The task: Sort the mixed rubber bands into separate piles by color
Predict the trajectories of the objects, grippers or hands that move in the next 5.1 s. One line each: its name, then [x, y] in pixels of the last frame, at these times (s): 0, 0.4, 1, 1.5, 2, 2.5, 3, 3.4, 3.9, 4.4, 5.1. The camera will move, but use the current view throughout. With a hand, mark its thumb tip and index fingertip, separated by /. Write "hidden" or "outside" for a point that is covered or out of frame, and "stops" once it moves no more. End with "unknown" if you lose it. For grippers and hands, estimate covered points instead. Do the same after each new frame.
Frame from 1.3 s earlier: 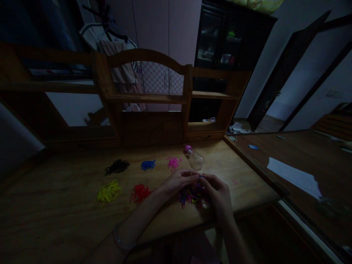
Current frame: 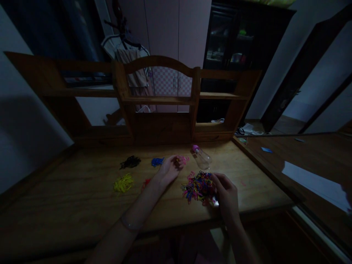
small bunch of yellow rubber bands: [178, 162] [115, 175] hidden hidden hidden hidden hidden hidden hidden hidden hidden
small bunch of blue rubber bands: hidden hidden hidden hidden hidden hidden hidden hidden [195, 176] [189, 184] [175, 205]
left hand: [177, 157]/[177, 156] [110, 169]/[119, 162] [175, 179]/[177, 177] [185, 187]/[189, 186] [192, 186]/[193, 187] [194, 177]/[194, 176] [193, 177]/[192, 173] [197, 177]/[197, 174] [197, 177]/[197, 173] [191, 186]/[191, 180] [173, 211]/[172, 200]
right hand: [213, 177]/[211, 176] [212, 178]/[210, 177] [212, 179]/[207, 179] [219, 177]/[214, 178] [219, 177]/[214, 178] [218, 177]/[214, 178] [218, 177]/[213, 179] [212, 180]/[208, 181] [213, 178]/[209, 180] [215, 180]/[212, 181] [207, 185]/[205, 183]

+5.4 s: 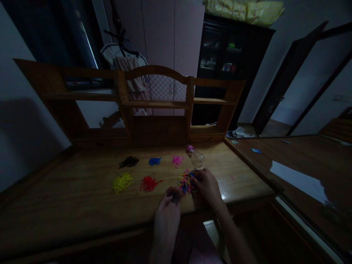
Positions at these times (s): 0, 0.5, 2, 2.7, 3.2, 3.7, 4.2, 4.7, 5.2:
left hand: [174, 204]/[174, 194] [174, 202]/[174, 187] [172, 199]/[171, 183] [173, 198]/[171, 180] [173, 197]/[171, 180] [174, 197]/[171, 180] [173, 201]/[175, 185] [177, 204]/[177, 187] [176, 205]/[179, 188]
right hand: [194, 178]/[195, 178] [198, 177]/[196, 176] [202, 182]/[198, 179] [205, 179]/[202, 177] [201, 184]/[197, 184] [204, 181]/[200, 180] [199, 179]/[194, 176] [178, 194]/[173, 194] [177, 190]/[171, 189]

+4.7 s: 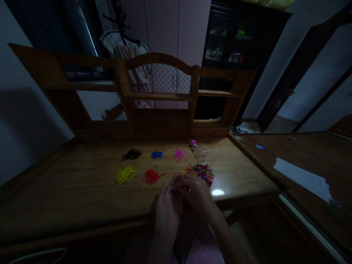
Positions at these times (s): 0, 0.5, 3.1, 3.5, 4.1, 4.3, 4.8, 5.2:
small bunch of blue rubber bands: [175, 191] [175, 191] [158, 156] stops

